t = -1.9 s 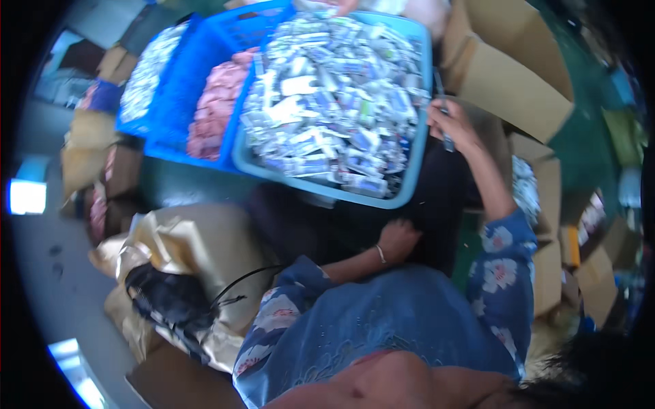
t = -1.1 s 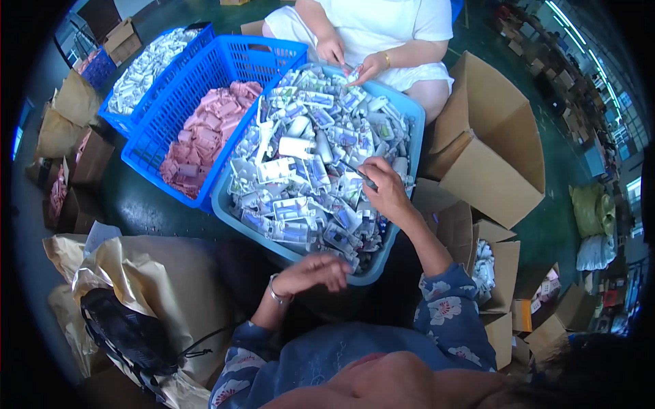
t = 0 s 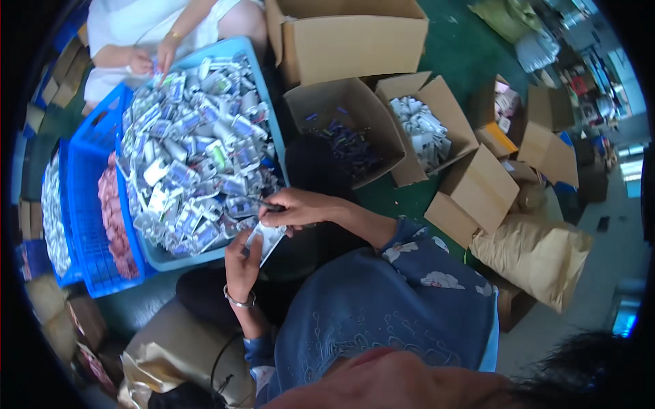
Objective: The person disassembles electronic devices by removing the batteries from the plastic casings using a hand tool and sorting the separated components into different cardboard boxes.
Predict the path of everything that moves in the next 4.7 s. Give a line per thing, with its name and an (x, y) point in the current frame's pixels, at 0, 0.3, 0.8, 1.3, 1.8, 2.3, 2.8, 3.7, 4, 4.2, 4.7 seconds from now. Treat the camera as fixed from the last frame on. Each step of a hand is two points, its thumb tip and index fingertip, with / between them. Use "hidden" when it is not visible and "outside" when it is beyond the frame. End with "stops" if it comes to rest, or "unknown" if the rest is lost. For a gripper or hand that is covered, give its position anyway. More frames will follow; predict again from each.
dark-handled screwdriver: (268, 206) (372, 142) (312, 130) (257, 151) (278, 237) (265, 203) (253, 222) (284, 240) (282, 232) (283, 199) (255, 204)
white plastic casing: (266, 240) (344, 168) hidden hidden hidden hidden hidden hidden hidden hidden hidden
white plastic casing: hidden (258, 225) (258, 225) (261, 223) (275, 256) (217, 242) (229, 243) (264, 256) (261, 248) (248, 244) (246, 235)
blue battery with wires: hidden (260, 225) (260, 225) (261, 224) (272, 256) (212, 242) (230, 243) (263, 260) (264, 254) (250, 243) (248, 243)
left hand: (259, 237)/(261, 233) (249, 229)/(253, 224) (256, 233)/(255, 230) (253, 232)/(257, 229) (279, 261)/(297, 252) (227, 242)/(230, 223) (224, 245)/(247, 237) (274, 263)/(283, 258) (281, 254)/(278, 243) (264, 241)/(264, 237) (265, 250)/(245, 223)
right hand: (267, 221)/(265, 221) (367, 159)/(361, 165) (303, 153)/(303, 150) (253, 162)/(252, 140) (291, 249)/(272, 252) (265, 215)/(252, 201) (271, 220)/(261, 212) (293, 238)/(293, 230) (294, 234)/(296, 223) (271, 218)/(272, 210) (249, 226)/(248, 212)

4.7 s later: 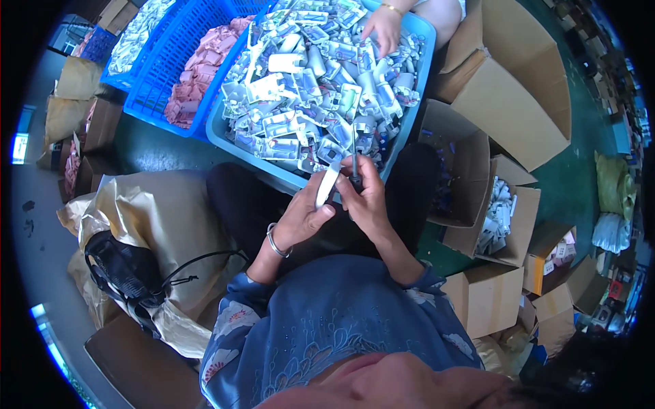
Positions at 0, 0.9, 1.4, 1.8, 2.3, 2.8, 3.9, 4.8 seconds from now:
dark-handled screwdriver: (355, 166) (348, 207) (346, 207) (352, 235) (482, 194) (421, 181) (401, 101) (351, 178)
white plastic casing: (329, 184) (315, 171) (323, 184) (290, 168) (303, 171) (339, 184) hidden hidden
blue battery with wires: (325, 191) (327, 189) (331, 209) (344, 208) (480, 188) hidden hidden hidden
left hand: (336, 210)/(332, 173) (319, 168)/(330, 174) (327, 185)/(338, 187) (284, 159)/(301, 158) (287, 157)/(319, 167) (326, 163)/(349, 181) (330, 178)/(338, 182) (320, 161)/(336, 154)
right hand: (336, 178)/(343, 167) (334, 193)/(332, 209) (341, 215)/(341, 201) (354, 208)/(355, 199) (474, 192)/(474, 193) (407, 184)/(412, 169) (392, 105)/(394, 99) (343, 176)/(348, 166)

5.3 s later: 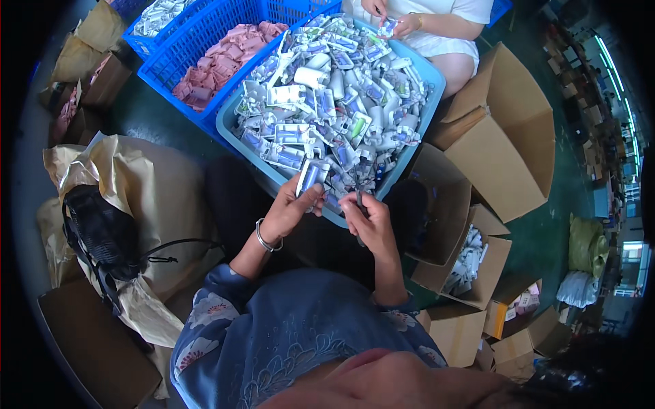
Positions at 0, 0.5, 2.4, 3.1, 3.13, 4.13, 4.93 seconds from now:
dark-handled screwdriver: (360, 206) (351, 196) (359, 216) (350, 211) (348, 211) (340, 215) (402, 243)
white plastic casing: (311, 180) (311, 186) (327, 211) (316, 196) (314, 195) (322, 199) (260, 174)
blue battery with wires: (310, 178) (313, 186) (328, 210) (320, 200) (319, 199) hidden (393, 228)
left hand: (319, 188)/(324, 186) (315, 186)/(320, 197) (325, 220)/(342, 229) (309, 198)/(322, 211) (307, 196)/(322, 209) (328, 205)/(330, 195) (247, 161)/(281, 165)
right hand: (346, 204)/(340, 203) (358, 207)/(358, 197) (355, 232)/(360, 223) (338, 211)/(337, 207) (336, 214)/(335, 210) (325, 220)/(327, 221) (402, 234)/(387, 240)

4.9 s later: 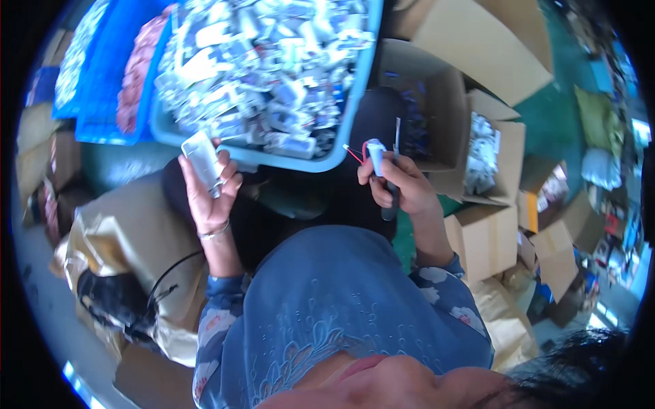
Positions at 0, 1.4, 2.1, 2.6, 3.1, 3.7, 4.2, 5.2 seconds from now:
dark-handled screwdriver: (394, 174) (481, 102) (333, 36) (359, 17) (305, 142) (317, 140) (306, 151) (302, 136)
white plastic casing: (203, 162) (453, 65) hidden hidden hidden hidden hidden hidden
white plastic casing with blue battery: hidden hidden (318, 35) (324, 9) (258, 127) (272, 142) (271, 152) (262, 139)
left hand: (184, 156)/(220, 139) (290, 151)/(303, 152) (292, 144)/(303, 151) (293, 142)/(304, 149) (258, 125)/(269, 103) (281, 153)/(286, 132) (262, 139)/(282, 145) (257, 129)/(271, 121)
right hand: (390, 162)/(373, 174) (477, 70)/(469, 75) (325, 43)/(330, 30) (333, 23)/(339, 17) (289, 144)/(283, 130) (320, 148)/(312, 131) (312, 159)/(309, 148) (312, 142)/(302, 124)

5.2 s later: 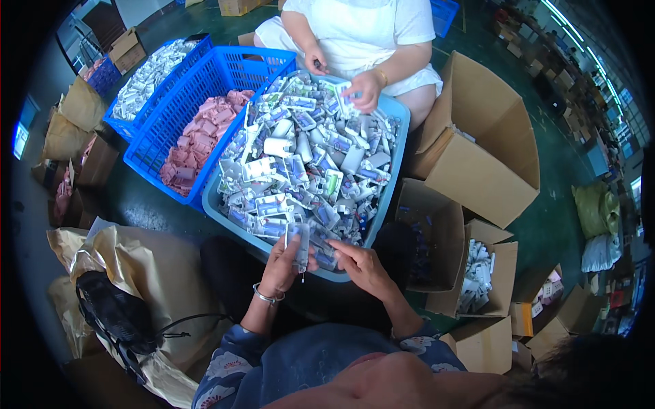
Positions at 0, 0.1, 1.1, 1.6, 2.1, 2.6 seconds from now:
dark-handled screwdriver: (331, 249) (334, 244) (338, 263) (361, 245) (342, 269) (335, 270)
white plastic casing with blue battery: (297, 244) (302, 243) (314, 266) (305, 255) (321, 257) (317, 251)
left hand: (295, 236)/(306, 232) (305, 238)/(311, 238) (314, 264)/(330, 266) (313, 253)/(321, 249) (321, 260)/(320, 245) (318, 255)/(315, 240)
right hand: (337, 256)/(332, 241) (341, 252)/(338, 241) (346, 268)/(348, 260) (343, 249)/(348, 246) (333, 254)/(331, 252) (321, 271)/(321, 272)

